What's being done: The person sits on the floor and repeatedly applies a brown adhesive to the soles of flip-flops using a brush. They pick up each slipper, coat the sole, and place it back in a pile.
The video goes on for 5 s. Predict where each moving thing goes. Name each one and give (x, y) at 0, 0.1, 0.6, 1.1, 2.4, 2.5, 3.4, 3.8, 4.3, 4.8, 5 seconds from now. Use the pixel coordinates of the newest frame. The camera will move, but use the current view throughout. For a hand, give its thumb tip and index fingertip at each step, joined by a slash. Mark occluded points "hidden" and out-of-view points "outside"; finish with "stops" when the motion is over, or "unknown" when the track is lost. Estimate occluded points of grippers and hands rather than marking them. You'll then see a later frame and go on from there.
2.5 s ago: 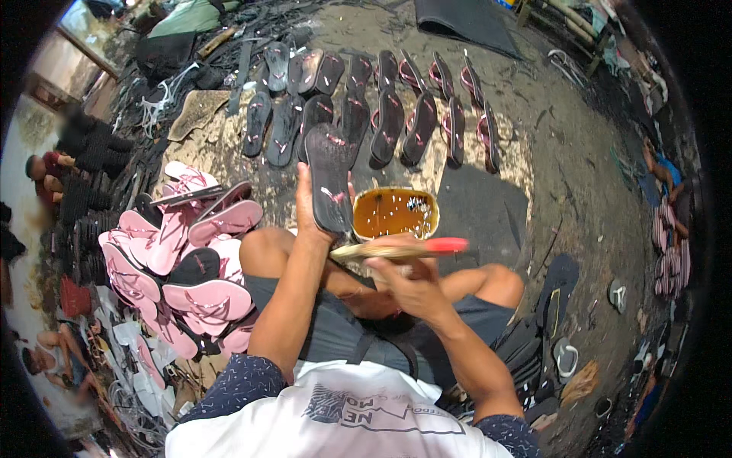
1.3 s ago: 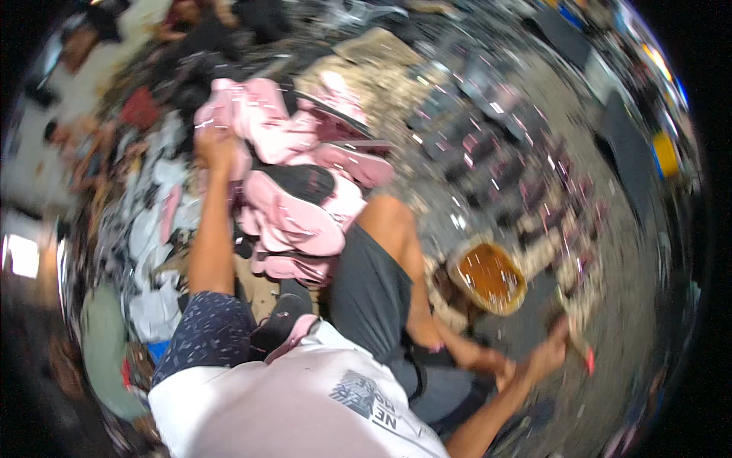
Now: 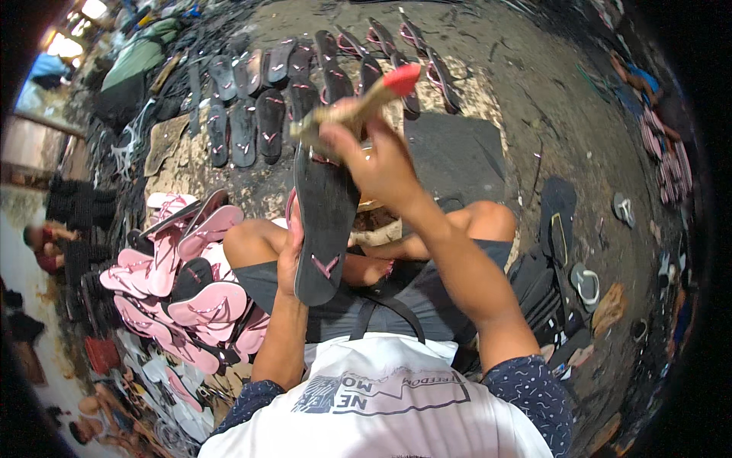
brush with red-tipped handle: (357, 109) (378, 83) (334, 175) (315, 182) (457, 146) (438, 132) (452, 142) (341, 205) (391, 101) (344, 246) (309, 115)
pink flip-flop with black sole: (323, 220) (321, 211) (280, 178) (293, 152) (308, 52) stops
pink flip-flop with black sole: hidden hidden hidden hidden hidden (148, 277) (236, 247) (310, 204) (305, 213) (276, 172) (324, 194)
left hand: (287, 222)/(304, 189) (283, 227)/(296, 195) (252, 188)/(271, 159) (264, 160)/(299, 139) (161, 262)/(145, 260) (179, 263)/(164, 251) (242, 262)/(229, 234) (276, 200)/(312, 182) (259, 219)/(301, 197) (239, 171)/(280, 153) (274, 173)/(304, 153)
right hand: (330, 133)/(333, 116) (350, 101)/(354, 99) (312, 204)/(309, 185) (299, 213)/(296, 190) (443, 152)/(446, 134) (415, 142)/(419, 124) (443, 146)/(444, 140) (318, 222)/(316, 202) (366, 113)/(362, 102) (316, 272)/(308, 251) (300, 170)/(309, 155)

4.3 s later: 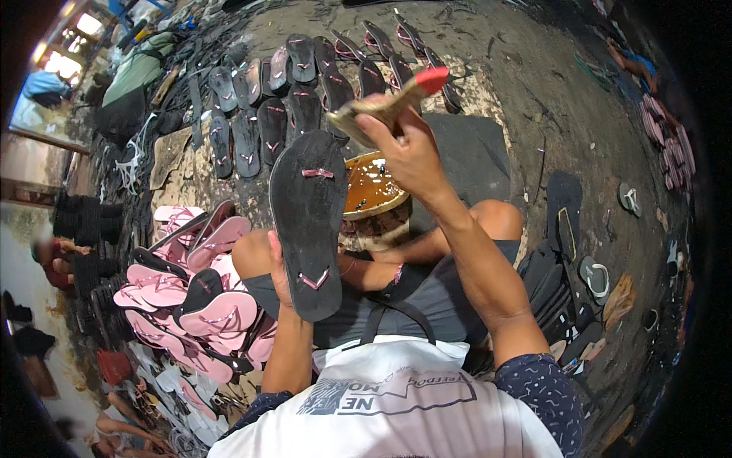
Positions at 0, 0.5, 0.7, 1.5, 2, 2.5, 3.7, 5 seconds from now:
brush with red-tipped handle: (387, 106) (348, 256) (305, 126) (529, 181) (462, 137) (431, 142) (413, 136) (342, 114)
pink flip-flop with black sole: (309, 223) (278, 183) (327, 203) (330, 46) stops
black flip-flop with pink straps: (200, 289) (200, 289) (200, 289) (200, 289) (200, 289) (155, 339) (225, 306) (311, 203)
pink flip-flop with black sole: (217, 316) (217, 316) (217, 316) (217, 316) (217, 316) (154, 305) (191, 282) (209, 310)
left hand: (264, 231)/(303, 207) (241, 185)/(280, 165) (275, 186)/(304, 163) (316, 83)/(328, 84) (189, 299)/(173, 284) (159, 338)/(151, 333) (219, 323)/(236, 306) (281, 210)/(295, 179)
right hand: (362, 121)/(358, 109) (322, 282)/(313, 262) (301, 182)/(309, 167) (511, 180)/(513, 171) (442, 139)/(446, 117) (411, 148)/(410, 138) (393, 159)/(391, 146) (324, 144)/(318, 124)

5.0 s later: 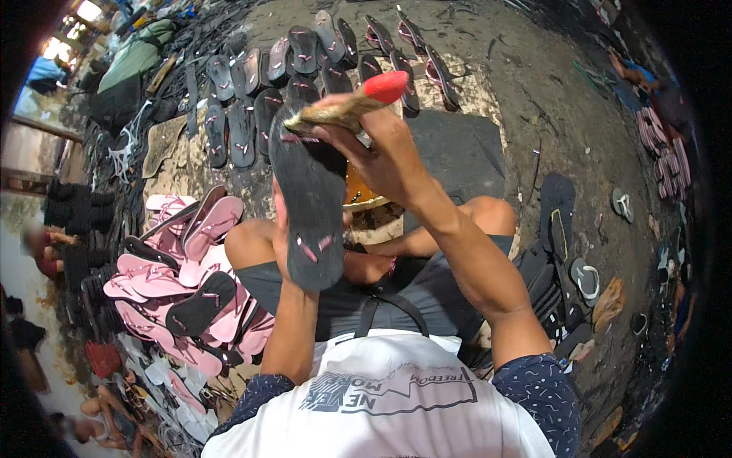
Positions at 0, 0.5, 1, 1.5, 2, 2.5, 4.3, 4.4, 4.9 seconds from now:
brush with red-tipped handle: (347, 105) (331, 141) (545, 191) (490, 168) (460, 148) (369, 157) (336, 226) (315, 129) (549, 206)
black flip-flop with pink straps: (309, 195) (313, 157) (375, 82) (366, 37) stops
pink flip-flop with black sole: (149, 273) (149, 273) (149, 273) (149, 273) (139, 285) (249, 239) (290, 161) (318, 170) (403, 89)
left hand: (277, 201)/(292, 170) (280, 162)/(299, 132) (360, 74)/(376, 68) (276, 125)/(297, 145) (169, 271)/(164, 275) (233, 267)/(237, 254) (258, 178)/(289, 148) (283, 175)/(306, 145) (389, 77)/(409, 72)
right hand: (327, 135)/(322, 114) (314, 172)/(311, 153) (519, 187)/(528, 166) (468, 171)/(471, 150) (441, 151)/(442, 134) (367, 168)/(369, 157) (314, 247)/(309, 224) (307, 163)/(311, 143) (521, 198)/(525, 186)

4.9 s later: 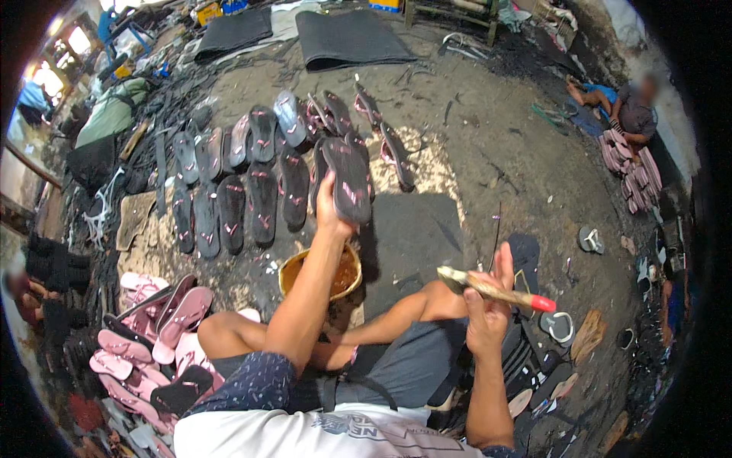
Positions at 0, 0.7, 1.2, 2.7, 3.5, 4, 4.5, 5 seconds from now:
brush with red-tipped handle: (495, 291) (431, 271) (322, 254) (315, 267) (258, 268) (397, 267) (402, 236) (349, 239)
pink flip-flop with black sole: (345, 180) (348, 105) stops
pink flip-flop with black sole: (185, 321) (184, 319) (213, 348) (278, 312) (257, 267) (185, 203) (166, 204) (166, 204)
pink flip-flop with black sole: hidden hidden hidden (148, 310) (148, 310) (148, 310) (140, 290) (144, 362)
left hand: (330, 170)/(351, 161) (182, 312)/(172, 303) (197, 377)/(181, 369) (246, 333)/(249, 301) (228, 287)/(245, 258) (163, 229)/(176, 223) (139, 310)/(136, 301) (154, 396)/(141, 385)
right hand: (465, 290)/(469, 275) (405, 276)/(407, 257) (323, 266)/(326, 254) (291, 283)/(288, 265) (257, 292)/(247, 275) (371, 282)/(380, 260) (381, 246)/(383, 231) (332, 254)/(333, 242)

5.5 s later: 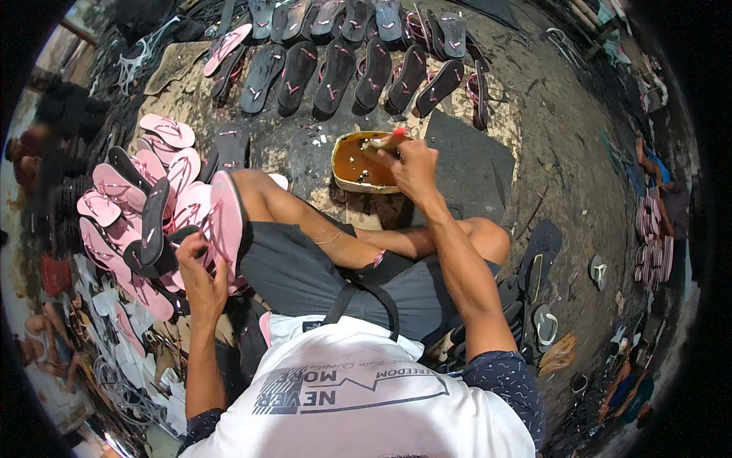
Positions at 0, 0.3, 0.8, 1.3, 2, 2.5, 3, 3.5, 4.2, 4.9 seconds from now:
brush with red-tipped handle: (384, 142) (461, 161) (345, 167) (434, 98) (340, 125) (501, 179) (461, 145) (431, 128) (345, 171) (379, 108)
pink flip-flop with black sole: (225, 227) (228, 214) (300, 168) (313, 186) (314, 135) (232, 60) stops
pink flip-flop with black sole: (154, 221) (154, 221) (154, 221) (154, 221) (154, 221) (154, 221) (147, 223) (225, 216) (299, 172) (297, 149)
left hand: (216, 257)/(197, 234) (243, 241)/(226, 209) (264, 154)/(313, 143) (264, 175)/(309, 164) (277, 114)/(325, 109) (204, 77)/(221, 82) (166, 246)/(143, 225) (208, 257)/(213, 244) (255, 162)/(295, 146) (257, 150)/(305, 135)
right hand: (384, 152)/(385, 143) (468, 166)/(468, 155) (319, 191)/(319, 167) (400, 107)/(402, 94) (316, 156)/(317, 136) (475, 180)/(482, 168) (440, 147)/(440, 137) (420, 146)/(419, 138) (314, 191)/(311, 170) (337, 139)/(342, 114)

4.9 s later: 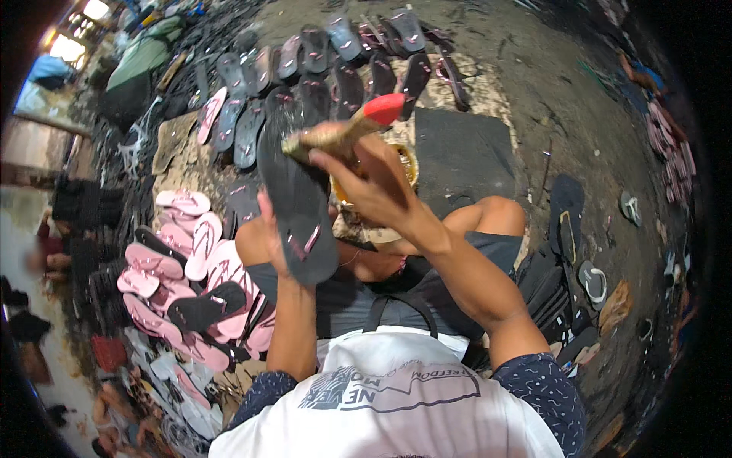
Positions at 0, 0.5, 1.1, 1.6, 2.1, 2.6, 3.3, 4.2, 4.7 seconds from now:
brush with red-tipped handle: (343, 129) (309, 133) (474, 153) (469, 138) (376, 159) (460, 108) (404, 110) (358, 213) (517, 131)
pink flip-flop with black sole: (295, 185) (309, 169) (258, 113) stops
pink flip-flop with black sole: (138, 282) (138, 282) (138, 282) (138, 279) (250, 239) (277, 206) (322, 207) (307, 148) hidden
left hand: (259, 196)/(296, 171) (265, 172)/(295, 147) (225, 155)/(231, 155) (130, 279)/(119, 282) (231, 259)/(233, 245) (259, 217)/(280, 200) (271, 217)/(306, 195) (277, 142)/(310, 129) (238, 128)/(243, 123)
right hand: (317, 168)/(313, 146) (304, 156)/(293, 141) (445, 164)/(450, 149) (454, 140)/(459, 121) (380, 169)/(384, 159) (433, 107)/(431, 110) (380, 120)/(377, 115) (346, 238)/(344, 220) (496, 137)/(497, 131)

